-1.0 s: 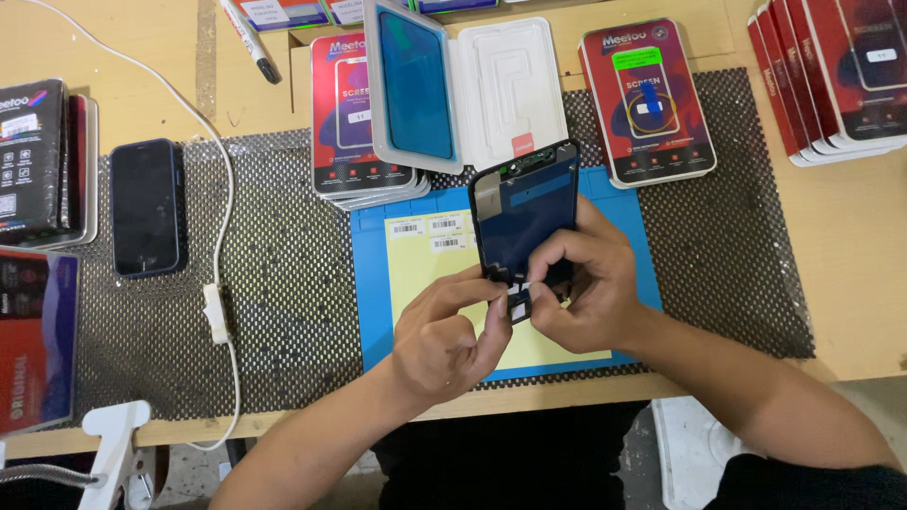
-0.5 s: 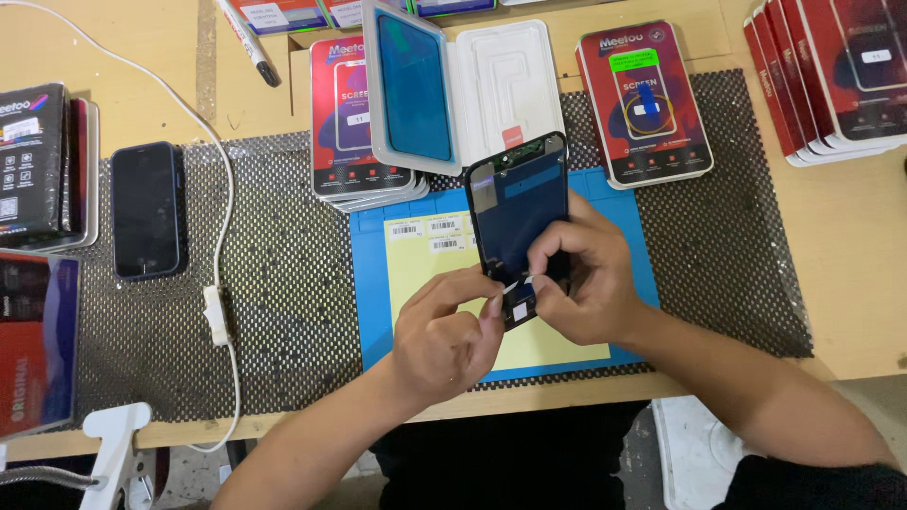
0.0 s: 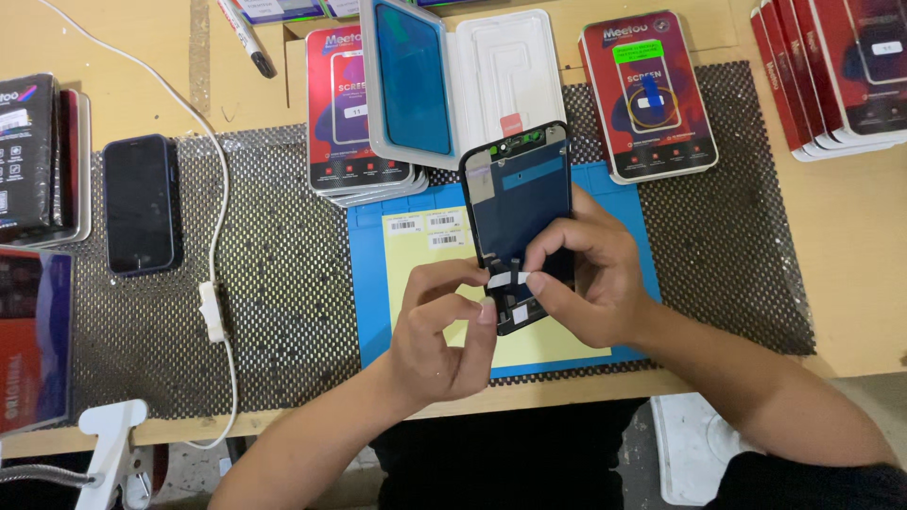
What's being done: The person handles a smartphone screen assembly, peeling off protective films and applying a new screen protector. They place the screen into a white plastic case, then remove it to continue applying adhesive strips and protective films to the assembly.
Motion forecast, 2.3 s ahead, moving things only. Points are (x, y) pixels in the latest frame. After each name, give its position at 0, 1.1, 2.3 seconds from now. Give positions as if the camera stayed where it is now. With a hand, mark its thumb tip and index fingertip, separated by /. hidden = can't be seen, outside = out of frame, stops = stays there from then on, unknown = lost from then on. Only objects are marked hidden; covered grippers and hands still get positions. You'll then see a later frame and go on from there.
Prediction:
black smartphone screen assembly: (520, 224) (552, 205) (554, 199)
small white adhesive strip: (506, 279) (484, 274) (471, 247)
left hand: (484, 304)/(473, 313) (484, 281)/(486, 283) (474, 263)/(481, 248)
right hand: (530, 273)/(534, 277) (533, 270)/(530, 261) (521, 250)/(547, 249)

